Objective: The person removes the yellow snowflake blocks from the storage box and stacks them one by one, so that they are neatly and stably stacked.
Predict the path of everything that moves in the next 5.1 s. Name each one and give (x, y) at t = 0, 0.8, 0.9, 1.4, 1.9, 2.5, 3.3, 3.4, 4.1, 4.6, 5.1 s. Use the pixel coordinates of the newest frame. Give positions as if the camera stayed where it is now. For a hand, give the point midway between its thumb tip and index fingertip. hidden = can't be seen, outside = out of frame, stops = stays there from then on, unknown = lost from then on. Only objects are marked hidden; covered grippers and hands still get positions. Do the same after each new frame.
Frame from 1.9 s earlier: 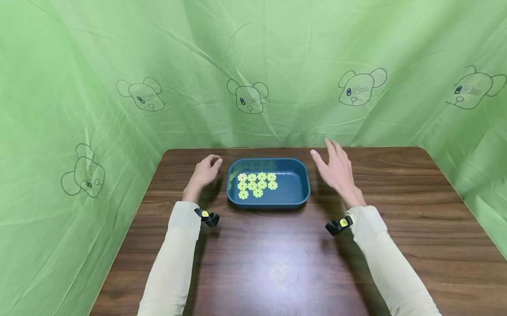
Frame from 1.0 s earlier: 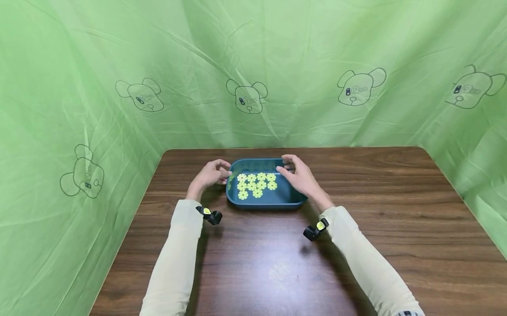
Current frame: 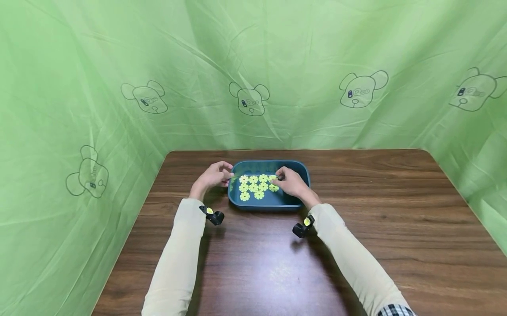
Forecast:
yellow snowflake block: (273, 187) (274, 187) (273, 187) (271, 180) (281, 168) (307, 162) (326, 175) (327, 177) (330, 182) stops
right hand: (273, 178) (275, 189) (275, 190) (274, 178) (284, 167) (311, 161) (330, 174) (332, 175) (336, 181) (338, 180) (329, 168)

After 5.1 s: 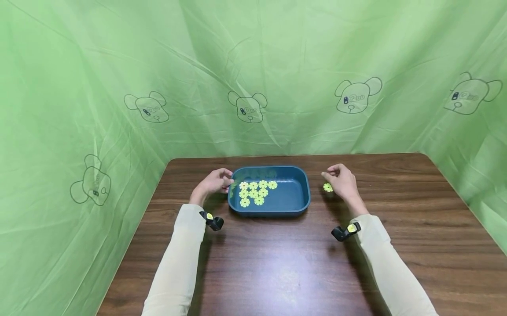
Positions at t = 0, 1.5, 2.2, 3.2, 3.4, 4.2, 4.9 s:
yellow snowflake block: (273, 184) (273, 184) (273, 184) (273, 188) (272, 188) (276, 175) (294, 169)
right hand: (327, 172) (278, 174) (273, 182) (275, 190) (275, 188) (280, 174) (299, 168)

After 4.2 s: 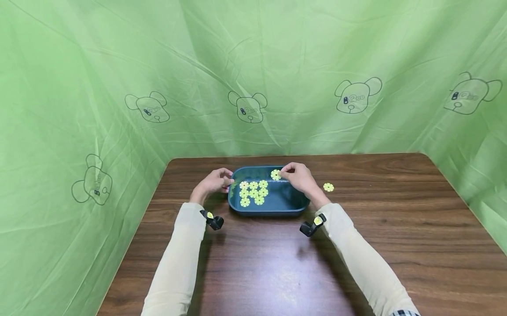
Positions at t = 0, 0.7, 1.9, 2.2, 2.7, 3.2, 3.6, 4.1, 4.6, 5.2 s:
yellow snowflake block: (276, 175) (294, 169) (324, 179) (329, 185) stops
right hand: (280, 173) (299, 167) (330, 179) (335, 185) (336, 186) (338, 183) (333, 172) (316, 168) (300, 170) (281, 177)

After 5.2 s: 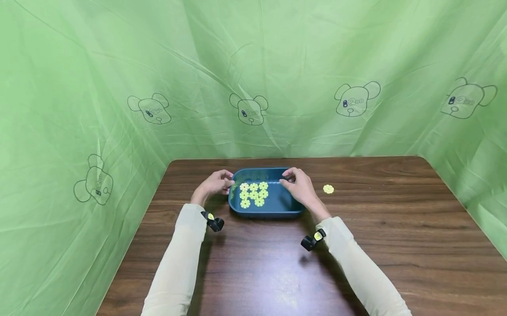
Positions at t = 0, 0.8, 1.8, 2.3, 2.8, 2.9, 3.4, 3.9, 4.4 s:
yellow snowflake block: (263, 194) (263, 194) (263, 194) (263, 191) (264, 184) (266, 182) (278, 174) (294, 172) (311, 174)
right hand: (281, 178) (267, 186) (264, 196) (266, 193) (269, 185) (270, 184) (283, 176) (300, 173) (317, 176)

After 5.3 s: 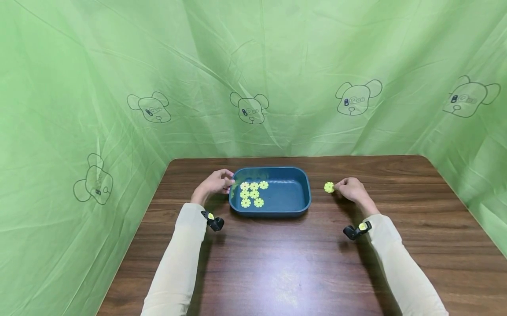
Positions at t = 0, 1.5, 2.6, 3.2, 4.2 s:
right hand: (336, 188) (335, 178) (299, 173) (274, 182) (257, 199)

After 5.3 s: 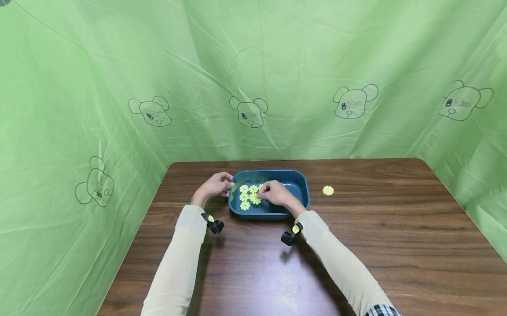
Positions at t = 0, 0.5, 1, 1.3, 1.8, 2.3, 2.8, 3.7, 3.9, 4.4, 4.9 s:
yellow snowflake block: (255, 199) (261, 190) (272, 183) (279, 179) (295, 175) (308, 177) (320, 181) (329, 188) stops
right hand: (257, 197) (262, 189) (274, 182) (281, 178) (298, 172) (313, 175) (326, 179) (335, 187) (335, 188) (336, 186) (330, 175)

